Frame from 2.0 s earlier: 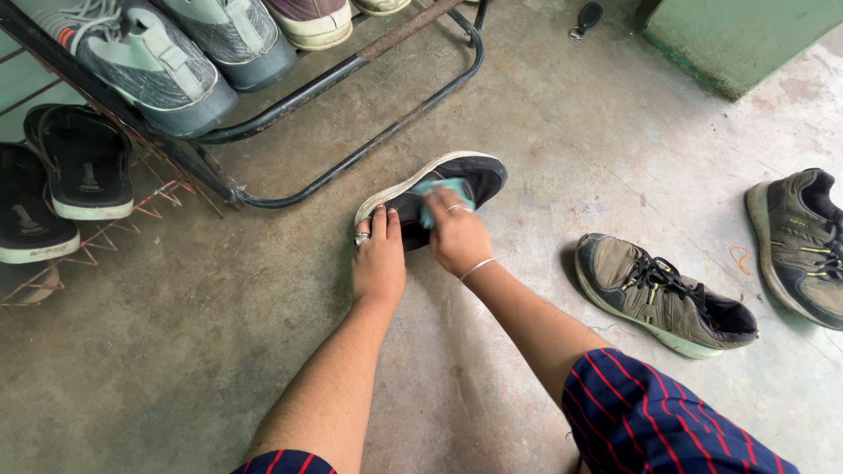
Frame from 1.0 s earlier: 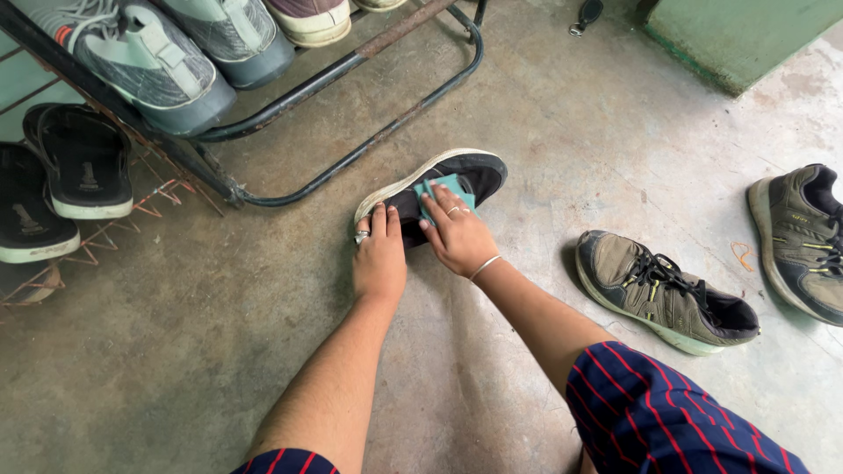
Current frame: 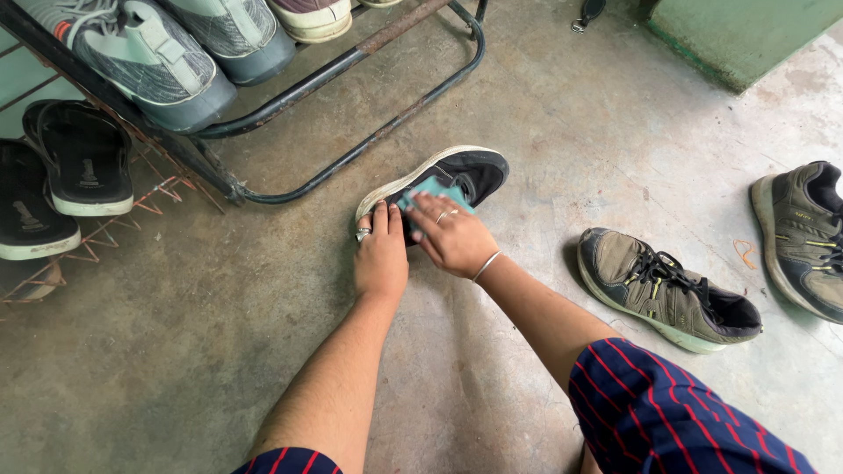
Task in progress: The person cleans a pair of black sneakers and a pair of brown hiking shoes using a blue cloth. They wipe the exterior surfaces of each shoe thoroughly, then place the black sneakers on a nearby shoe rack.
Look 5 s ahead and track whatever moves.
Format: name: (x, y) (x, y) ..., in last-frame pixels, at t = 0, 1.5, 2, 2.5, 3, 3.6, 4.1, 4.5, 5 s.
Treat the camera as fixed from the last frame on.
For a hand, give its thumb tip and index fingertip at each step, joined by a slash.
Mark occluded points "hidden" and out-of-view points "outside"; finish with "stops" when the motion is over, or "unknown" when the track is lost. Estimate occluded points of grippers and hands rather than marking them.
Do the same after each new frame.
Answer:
blue cloth: (437, 195) (435, 192) (446, 190) (448, 189) (454, 188) (434, 194) (433, 190) (441, 185) (422, 198)
left hand: (390, 238)/(390, 206) (389, 238)/(390, 207) (386, 238)/(388, 206) (387, 238)/(389, 206) (386, 239)/(389, 206) (389, 235)/(389, 205) (389, 236)/(389, 205) (388, 237)/(389, 206) (392, 247)/(378, 191)
right hand: (416, 236)/(411, 206) (421, 229)/(420, 200) (431, 223)/(430, 194) (426, 215)/(432, 187) (432, 207)/(438, 183) (416, 236)/(411, 206) (419, 226)/(416, 197) (428, 215)/(429, 187) (402, 236)/(397, 206)

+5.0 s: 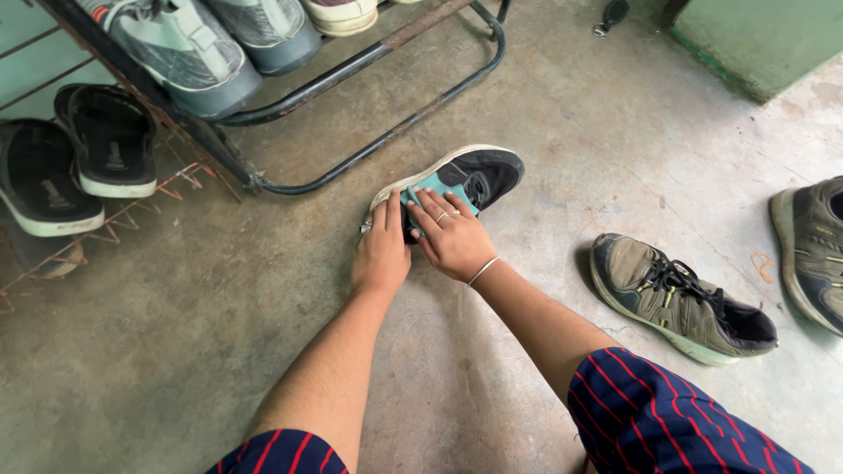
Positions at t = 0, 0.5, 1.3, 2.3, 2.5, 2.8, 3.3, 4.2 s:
black sneaker with white sole: (445, 190) (443, 188) (428, 181) (422, 186) (423, 186) (430, 182) (432, 183) (432, 194)
blue cloth: (437, 196) (433, 180) (399, 202) (426, 236) (450, 238) (517, 204) (492, 201) (464, 174)
left hand: (406, 244)/(394, 188) (399, 241)/(368, 185) (367, 235)/(353, 206) (411, 212)/(394, 208) (402, 212)/(392, 201) (449, 242)/(387, 209) (424, 222)/(392, 208) (391, 217)/(379, 212)
right hand: (416, 234)/(412, 203) (407, 202)/(410, 180) (390, 243)/(375, 234) (431, 290)/(422, 280) (463, 288)/(469, 287) (506, 244)/(488, 229) (509, 222)/(494, 191) (460, 211)/(443, 177)

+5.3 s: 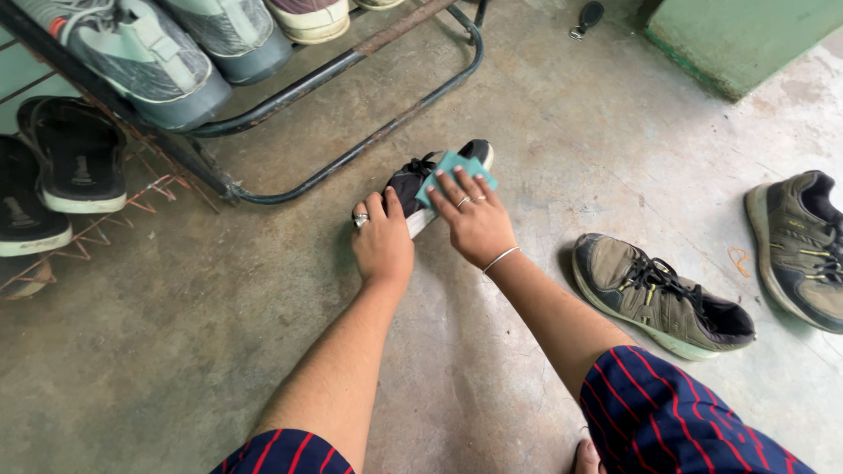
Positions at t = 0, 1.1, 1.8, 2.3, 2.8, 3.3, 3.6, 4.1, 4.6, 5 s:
black sneaker with white sole: (421, 190) (430, 194) (432, 201) (434, 200) (435, 200) (436, 200) (437, 200) (439, 206) (437, 214) (435, 219)
blue cloth: (456, 175) (484, 173) (498, 173) (504, 174) (507, 179) (503, 178) (492, 184) (491, 193) (493, 201) (475, 211)
left hand: (393, 222)/(386, 189) (393, 225)/(390, 191) (395, 231)/(391, 196) (396, 231)/(392, 196) (394, 233)/(392, 196) (395, 233)/(394, 197) (395, 236)/(394, 199) (401, 238)/(398, 204) (410, 244)/(365, 206) (403, 257)/(373, 204)
right hand: (458, 214)/(432, 187) (481, 203)/(453, 185) (499, 198)/(474, 180) (506, 202)/(481, 182) (509, 207)/(482, 190) (507, 208)/(487, 184) (498, 216)/(476, 195) (491, 221)/(474, 198) (489, 234)/(476, 207) (480, 227)/(472, 213)

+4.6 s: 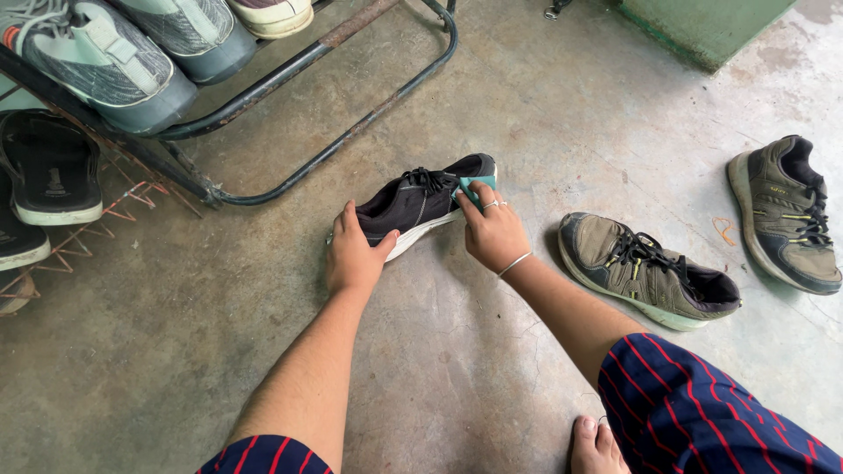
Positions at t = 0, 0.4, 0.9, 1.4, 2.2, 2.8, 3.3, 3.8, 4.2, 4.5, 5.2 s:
blue cloth: (476, 186) (460, 197) (477, 190) (484, 189) (446, 178) (470, 181) (485, 185) (487, 186) (490, 162) (480, 168) (450, 179)
left hand: (396, 234)/(347, 199) (390, 248)/(355, 197) (392, 248)/(357, 204) (391, 248)/(357, 206) (388, 250)/(357, 207) stops
right hand: (474, 219)/(460, 193) (465, 212)/(457, 199) (473, 215)/(454, 195) (487, 214)/(460, 200) (466, 192)/(452, 173) (482, 205)/(465, 182) (471, 201)/(472, 195) (478, 208)/(472, 196) (490, 184)/(485, 163) (476, 196)/(458, 181) (450, 188)/(421, 175)

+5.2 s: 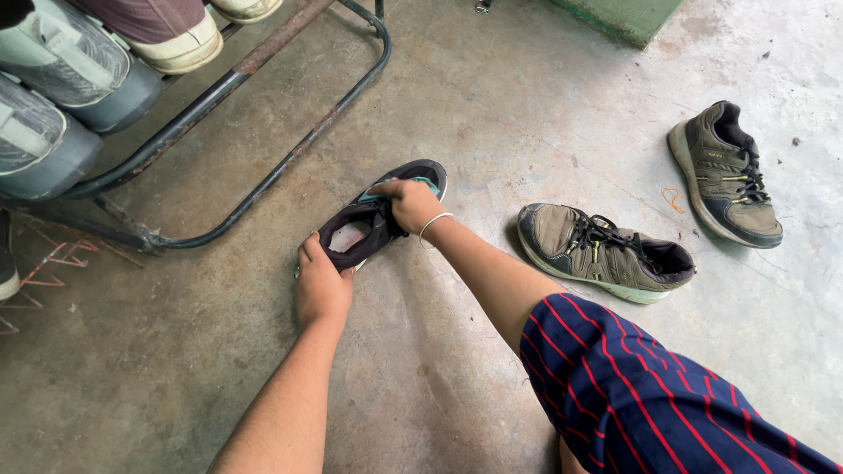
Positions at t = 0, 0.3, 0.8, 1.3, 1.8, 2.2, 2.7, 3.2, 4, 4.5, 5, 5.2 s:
blue cloth: (399, 190) (383, 190) (402, 181) (418, 182) (419, 190) (422, 200) (409, 205) (424, 191) (434, 181) (434, 170) (433, 187) (432, 186)
right hand: (401, 198)/(370, 189) (404, 198)/(378, 183) (416, 198)/(398, 187) (423, 194)/(420, 190) (432, 212)/(417, 197) (420, 235)/(423, 207) (431, 230)/(409, 216) (440, 215)/(415, 198) (451, 210)/(428, 185) (446, 198)/(421, 171) (429, 219)/(420, 209) (441, 216)/(416, 206)

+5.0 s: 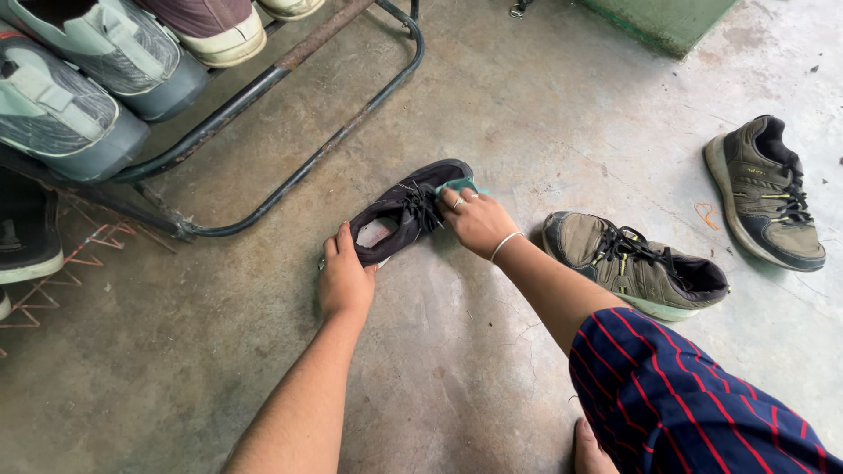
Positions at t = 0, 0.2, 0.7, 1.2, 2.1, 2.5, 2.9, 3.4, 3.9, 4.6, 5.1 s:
blue cloth: (458, 188) (457, 187) (455, 198) (454, 198) (452, 200) (470, 150) (412, 182) (444, 168) (486, 181) (468, 220) (436, 168)
left hand: (373, 267)/(344, 223) (372, 268)/(342, 224) (371, 268)/(343, 224) (370, 266)/(342, 223) (373, 266)/(344, 223) (370, 269)/(357, 229) (361, 273)/(363, 245) stops
right hand: (453, 219)/(444, 210) (465, 218)/(440, 206) (465, 227)/(440, 215) (462, 224)/(438, 210) (465, 230)/(439, 219) (477, 166)/(479, 133) (434, 209)/(404, 193) (451, 196)/(430, 180) (487, 197)/(479, 168) (484, 215)/(483, 194) (446, 203)/(409, 189)

